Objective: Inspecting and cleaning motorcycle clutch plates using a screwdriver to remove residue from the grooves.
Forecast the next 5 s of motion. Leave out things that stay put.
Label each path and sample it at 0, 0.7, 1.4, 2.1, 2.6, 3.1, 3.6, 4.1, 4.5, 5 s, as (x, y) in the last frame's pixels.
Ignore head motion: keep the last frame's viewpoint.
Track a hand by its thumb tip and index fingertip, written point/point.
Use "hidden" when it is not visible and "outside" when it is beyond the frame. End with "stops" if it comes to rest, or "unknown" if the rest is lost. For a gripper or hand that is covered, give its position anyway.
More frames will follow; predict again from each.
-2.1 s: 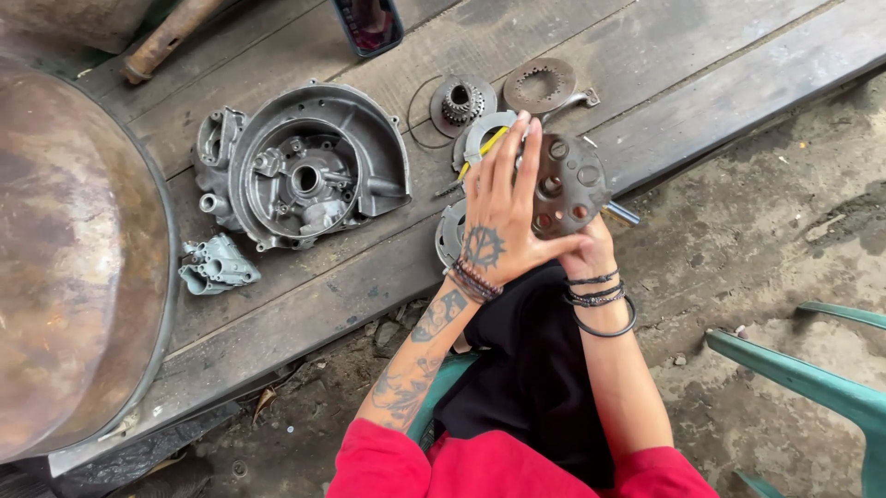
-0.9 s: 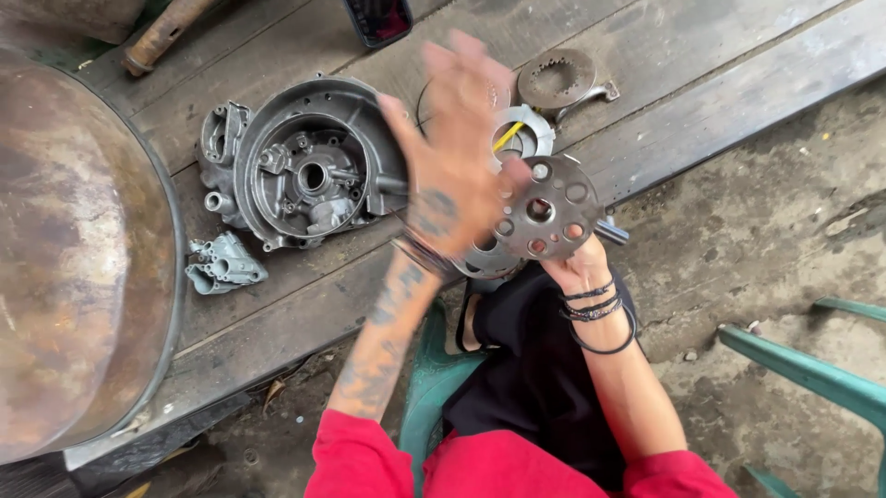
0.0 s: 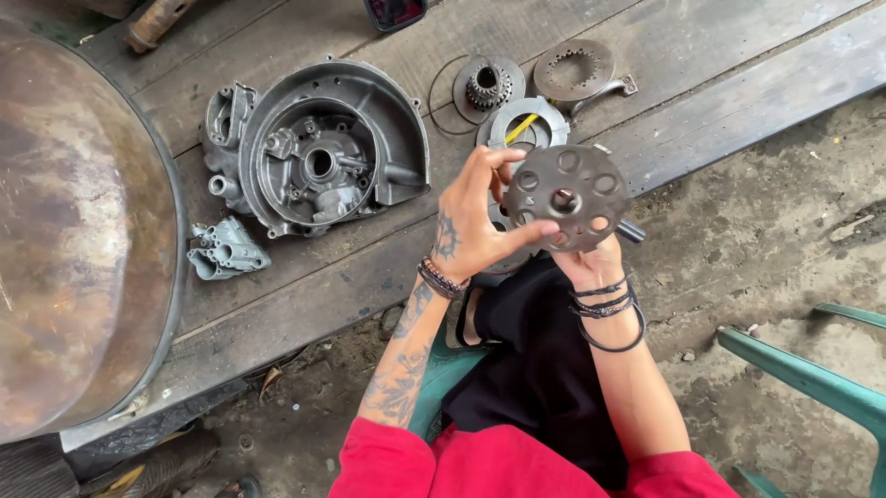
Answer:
dark round metal disc with holes: (565, 199) (551, 208) (488, 243) (392, 285) (384, 281) stops
blue-handled screwdriver: (627, 230) (611, 233) (586, 223) (612, 222) (572, 247) (529, 242) (538, 235) (557, 225) (609, 206) (583, 205)
grey tabbed clutch plate with perforated centre: (504, 238) (504, 238) (504, 238) (504, 238) (504, 238) (493, 231) (505, 218) (521, 201) stops
left hand: (562, 231)/(521, 152) (595, 220)/(524, 127) (436, 206)/(449, 221) (366, 249)/(368, 258) (534, 169)/(532, 164) (486, 229)/(476, 206) (498, 198)/(492, 179) (508, 187)/(498, 173) (534, 182)/(531, 165) (525, 174)/(521, 165)
right hand: (629, 247)/(627, 246) (607, 228)/(606, 227) (561, 209)/(551, 213) (564, 178)/(535, 192) (542, 200)/(537, 200) (503, 221)/(526, 198) (518, 222)/(540, 177) (538, 202)/(548, 181) (587, 162)/(567, 163) (550, 174)/(544, 168)

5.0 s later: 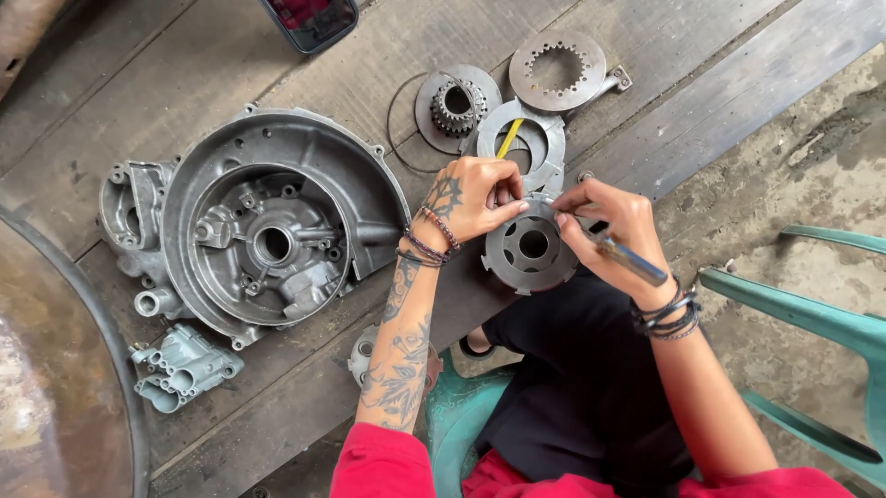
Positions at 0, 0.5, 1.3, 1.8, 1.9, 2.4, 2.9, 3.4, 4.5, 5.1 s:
blue-handled screwdriver: (609, 248) (604, 268) (599, 262) (601, 264) (600, 263) (602, 253) (604, 250) (607, 251) (606, 248) (606, 241)
right hand: (561, 214)/(553, 208) (554, 232)/(548, 224) (539, 227)/(541, 226) (537, 223)/(543, 228) (537, 222)/(543, 227) (538, 220)/(546, 225) (539, 218)/(546, 223) stops

